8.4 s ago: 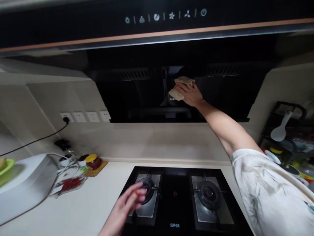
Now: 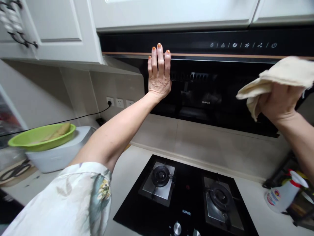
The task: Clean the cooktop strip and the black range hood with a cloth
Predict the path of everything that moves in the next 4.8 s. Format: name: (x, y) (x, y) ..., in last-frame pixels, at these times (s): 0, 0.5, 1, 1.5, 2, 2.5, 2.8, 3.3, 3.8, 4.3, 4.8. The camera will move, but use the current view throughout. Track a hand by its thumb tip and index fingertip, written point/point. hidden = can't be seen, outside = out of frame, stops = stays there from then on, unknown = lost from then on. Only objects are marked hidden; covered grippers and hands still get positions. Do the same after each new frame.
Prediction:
beige cleaning cloth: (280, 79) (244, 55) outside (304, 56) (224, 60) outside (277, 55) (171, 53) (200, 53) (119, 51) (292, 58)
left hand: (172, 82)/(171, 54) (176, 80)/(163, 53) (178, 88)/(163, 53) (173, 87)/(162, 52) (170, 86)/(166, 51) (171, 86)/(166, 49) (168, 85)/(165, 52) (147, 82)/(137, 53) (125, 79)/(113, 46) (123, 80)/(111, 50) (125, 81)/(107, 48)
right hand: (260, 86)/(263, 74) (230, 61)/(223, 60) outside (280, 68)/(277, 52) (222, 73)/(213, 64) outside (258, 72)/(254, 56) (171, 65)/(165, 59) (189, 69)/(186, 54) (117, 62)/(117, 61) (272, 68)/(276, 52)

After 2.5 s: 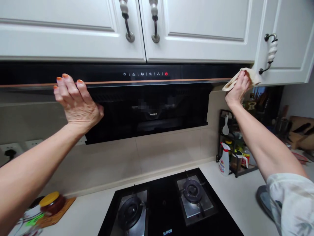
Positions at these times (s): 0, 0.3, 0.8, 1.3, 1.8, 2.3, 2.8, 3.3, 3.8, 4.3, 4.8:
beige cleaning cloth: (243, 79) (177, 78) (89, 81) (122, 79) outside (185, 78) (189, 80) (224, 77) (158, 83) (166, 81) (184, 78)
left hand: (103, 111)/(82, 78) (100, 111)/(82, 80) (67, 112)/(38, 83) (26, 116)/outside (22, 118)/outside (26, 119)/outside (35, 114)/outside (84, 110)/(53, 74) (105, 107)/(82, 71) (100, 108)/(82, 73) (104, 106)/(87, 75)
right hand: (239, 79)/(240, 71) (171, 89)/(166, 78) (92, 93)/(86, 87) (117, 93)/(110, 79) outside/(0, 95) (178, 85)/(177, 75) (183, 89)/(182, 77) (214, 82)/(217, 71) (155, 96)/(147, 86) (165, 92)/(159, 82) (174, 88)/(172, 72)

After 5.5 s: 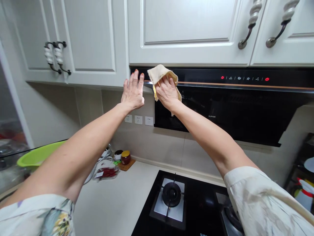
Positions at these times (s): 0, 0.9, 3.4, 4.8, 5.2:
beige cleaning cloth: (161, 77) (168, 80) (201, 106) (156, 96) (156, 97)
left hand: (149, 97)/(144, 73) (163, 98)/(160, 75) unknown
right hand: (156, 87)/(153, 80) (165, 89)/(157, 83) (196, 110)/(196, 109) (214, 128)/(221, 118) (215, 141)/(218, 132)

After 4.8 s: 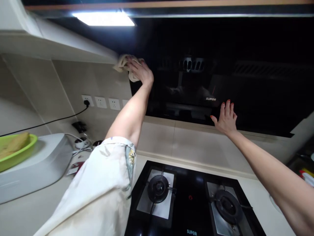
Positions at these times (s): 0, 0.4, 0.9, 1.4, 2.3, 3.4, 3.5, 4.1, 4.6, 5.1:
beige cleaning cloth: (128, 66) (131, 70) (191, 72) (172, 60) hidden hidden (168, 85) (136, 78) (180, 90) (146, 103)
left hand: (148, 50)/(151, 64) (152, 57)/(149, 63) (191, 87)/(194, 78) (178, 67)/(174, 62) unknown
right hand: (212, 116)/(224, 102) (212, 131)/(218, 121) (219, 203)/(220, 193) (215, 214)/(216, 198) (209, 216)/(212, 205) (224, 149)/(227, 138) (227, 130)/(231, 117) (221, 107)/(232, 90) stops

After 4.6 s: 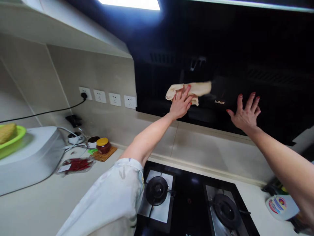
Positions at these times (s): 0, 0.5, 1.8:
beige cleaning cloth: (187, 91) (150, 101) (149, 102)
left hand: (189, 104)/(192, 97) (165, 102)/(159, 102) (151, 103)/(150, 100)
right hand: (227, 110)/(240, 95) (226, 110)/(241, 95) (213, 134)/(218, 123)

